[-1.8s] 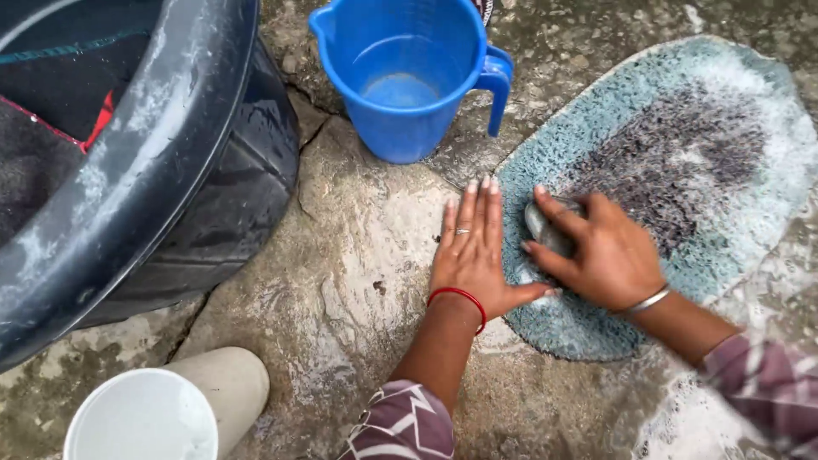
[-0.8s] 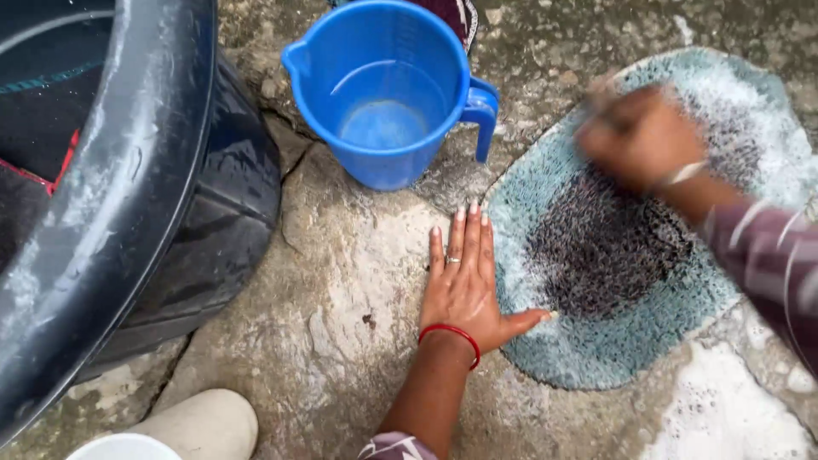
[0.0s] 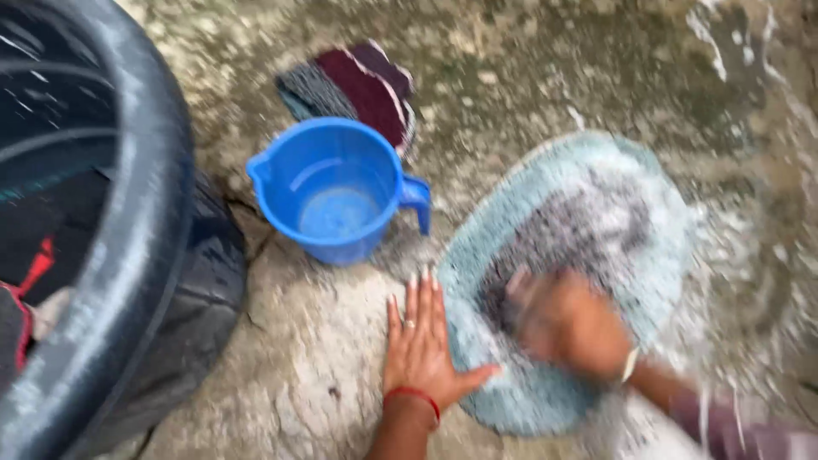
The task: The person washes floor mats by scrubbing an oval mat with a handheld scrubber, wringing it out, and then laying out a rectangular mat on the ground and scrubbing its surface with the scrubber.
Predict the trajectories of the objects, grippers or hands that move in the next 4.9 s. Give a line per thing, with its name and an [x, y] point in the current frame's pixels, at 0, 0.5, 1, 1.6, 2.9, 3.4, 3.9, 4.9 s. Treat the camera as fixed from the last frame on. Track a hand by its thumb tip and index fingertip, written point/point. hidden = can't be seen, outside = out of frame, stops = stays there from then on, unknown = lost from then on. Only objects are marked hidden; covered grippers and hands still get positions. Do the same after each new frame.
oval blue and grey mat: [565, 268] [551, 275] [554, 276] [541, 256] [531, 256] [601, 205] [676, 259] [615, 135]
grey oval scrub brush: [527, 304] [606, 271] [652, 264] [570, 394] outside stops
right hand: [546, 307]/[533, 278] [605, 281]/[604, 258] [621, 281]/[638, 274] [552, 410]/[567, 350] [629, 301]/[606, 256] outside unknown

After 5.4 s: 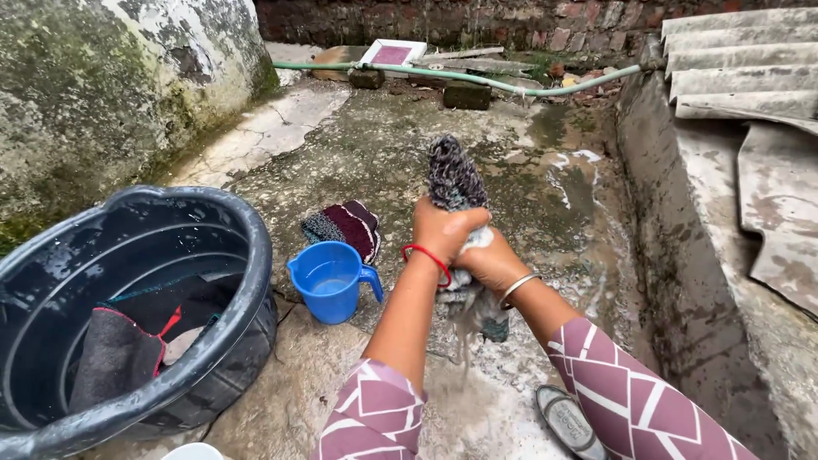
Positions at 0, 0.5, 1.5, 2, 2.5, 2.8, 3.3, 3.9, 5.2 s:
oval blue and grey mat: [460, 230] [481, 200] [482, 195] [477, 259] [341, 216] [322, 223] stops
black rectangular mat with flower pattern: [166, 300] [166, 300] [166, 300] [166, 300] [166, 300] [166, 300] [166, 300] [238, 288] [160, 224]
left hand: [483, 213]/[468, 207] [497, 254]/[506, 242] [519, 265]/[511, 252] [493, 282]/[489, 265] [321, 200]/[292, 185] [261, 269]/[240, 249] [204, 329]/[201, 317] [231, 332]/[228, 327] outside
right hand: [443, 259]/[443, 238] [470, 230]/[471, 226] [482, 227]/[478, 222] [457, 243]/[479, 241] [373, 243]/[385, 204] [280, 280]/[284, 253] [198, 323]/[212, 319] [192, 319]/[211, 318] [180, 226]/[200, 123]

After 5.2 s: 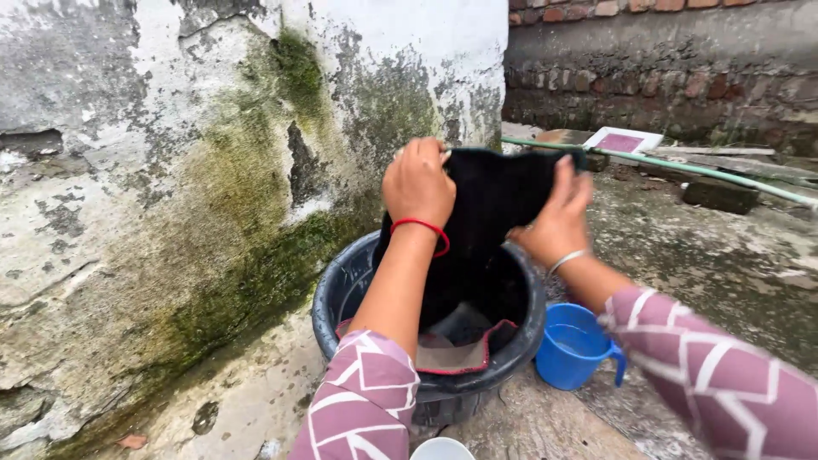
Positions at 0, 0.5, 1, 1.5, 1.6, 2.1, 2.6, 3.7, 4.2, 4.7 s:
grey oval scrub brush: hidden hidden hidden hidden hidden hidden hidden outside outside [791, 387]
black rectangular mat with flower pattern: [479, 230] [619, 192] outside outside outside outside [795, 422] [790, 430] [762, 417] [749, 405]
left hand: [441, 155]/[440, 152] [620, 44]/[621, 41] outside outside outside [671, 442]/[667, 439] outside outside outside/[660, 434] outside/[643, 419]
right hand: [509, 234]/[572, 158] [673, 130]/[710, 93] outside outside outside outside outside outside outside [771, 413]/[789, 392]

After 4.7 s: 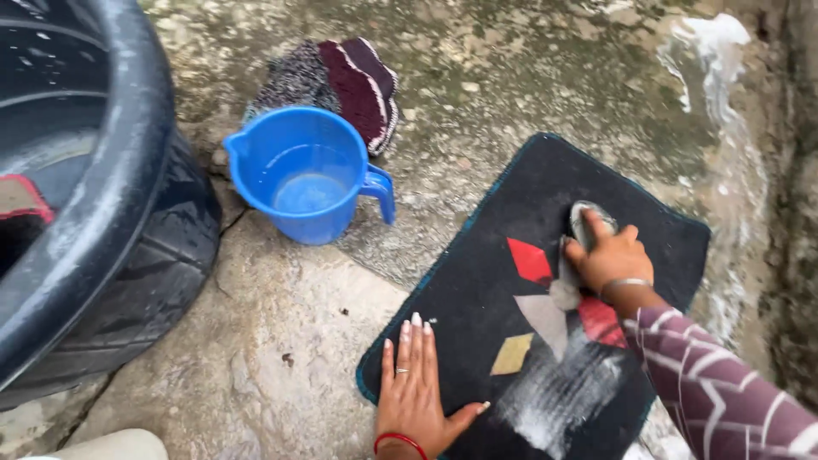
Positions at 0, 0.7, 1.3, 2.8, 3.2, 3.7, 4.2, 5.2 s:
grey oval scrub brush: [593, 227] [618, 276] [618, 276] [531, 333] [628, 267] [607, 240] [592, 258] [600, 215]
black rectangular mat with flower pattern: [550, 313] [573, 341] [573, 341] [551, 336] [556, 316] [553, 294] stops
blue plastic jug: [303, 174] [318, 199] [346, 227] [313, 191] stops
left hand: [485, 402]/[421, 325] [315, 209]/[344, 240] [366, 263]/[364, 250] [482, 396]/[438, 325] [489, 400]/[445, 323] [490, 385]/[443, 315] [466, 366]/[438, 315] [463, 376]/[430, 325]
right hand: [564, 245]/[585, 213] [359, 219]/[410, 189] [433, 269]/[423, 276] [515, 335]/[548, 289] [592, 265]/[636, 234] [577, 252]/[599, 223] [581, 278]/[588, 241] [578, 233]/[594, 206]

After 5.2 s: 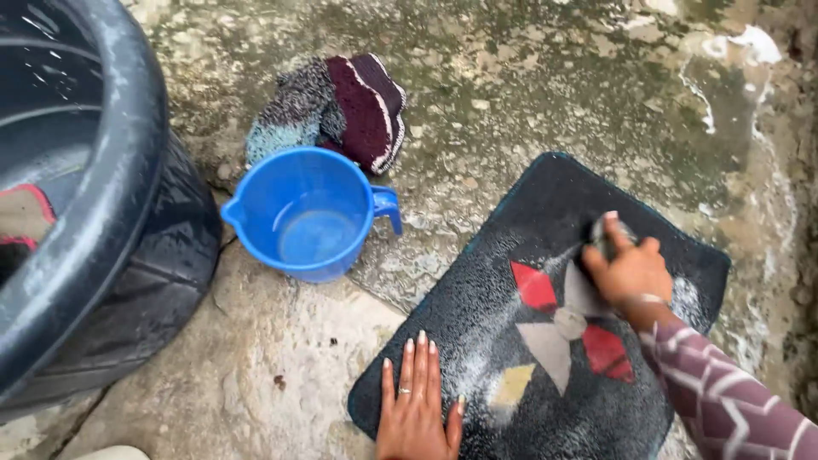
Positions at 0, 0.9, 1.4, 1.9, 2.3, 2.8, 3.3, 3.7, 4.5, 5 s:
grey oval scrub brush: [612, 240] [569, 220] [583, 251] [597, 305] [489, 400] outside outside outside [392, 428] [372, 429]
black rectangular mat with flower pattern: [556, 330] [558, 320] [551, 323] [548, 326] [553, 346] [571, 362] [556, 361] [560, 362] [559, 362] [553, 366]
left hand: [458, 403]/[425, 348] [456, 384]/[427, 329] [452, 388]/[425, 334] [452, 391]/[423, 337] [442, 398]/[424, 340] outside/[408, 372] outside/[407, 372] outside/[408, 372] outside/[361, 369] outside/[341, 370]
right hand: [588, 253]/[608, 223] [561, 242]/[563, 239] [581, 270]/[573, 268] [589, 333]/[582, 314] [469, 423]/[467, 383] outside/[419, 443] outside/[418, 448] outside/[513, 438] [386, 451]/[375, 400] [375, 457]/[362, 405]

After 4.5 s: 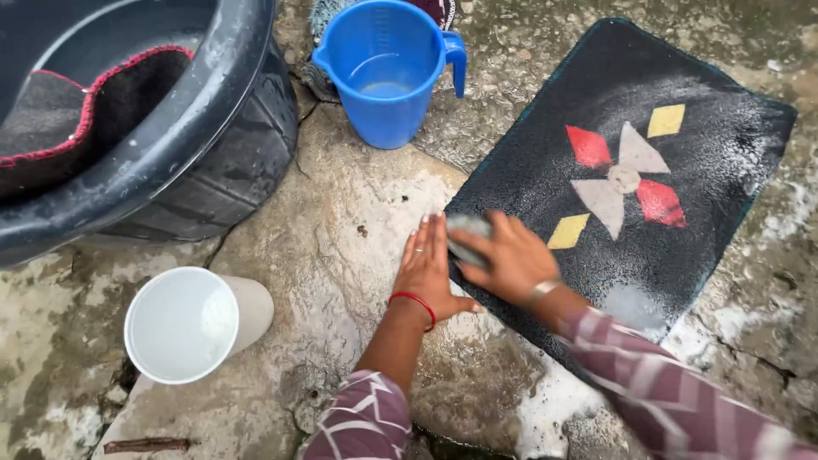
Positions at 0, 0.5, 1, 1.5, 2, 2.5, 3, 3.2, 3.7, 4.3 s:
grey oval scrub brush: [470, 241] [454, 244] [455, 252] [497, 291] [634, 233] [648, 274] [718, 239] [555, 269] [568, 213] [573, 219]
black rectangular mat with flower pattern: [616, 198] [611, 196] [603, 197] [601, 203] [603, 211] [606, 209] [604, 192] [609, 198] [609, 199] [610, 192]
left hand: [478, 306]/[438, 209] [472, 293]/[423, 204] [462, 303]/[410, 209] [464, 311]/[405, 213] [460, 308]/[433, 216] [514, 269]/[477, 213] [550, 271]/[535, 219] [532, 227]/[529, 196] [522, 215]/[510, 177] [517, 219]/[514, 176]
right hand: [462, 270]/[452, 230] [453, 275]/[440, 237] [449, 284]/[440, 240] [492, 326]/[477, 282] [595, 257]/[614, 217] [611, 294]/[630, 256] [677, 252]/[716, 228] [539, 303]/[542, 253] [564, 241]/[566, 201] [578, 243]/[565, 213]

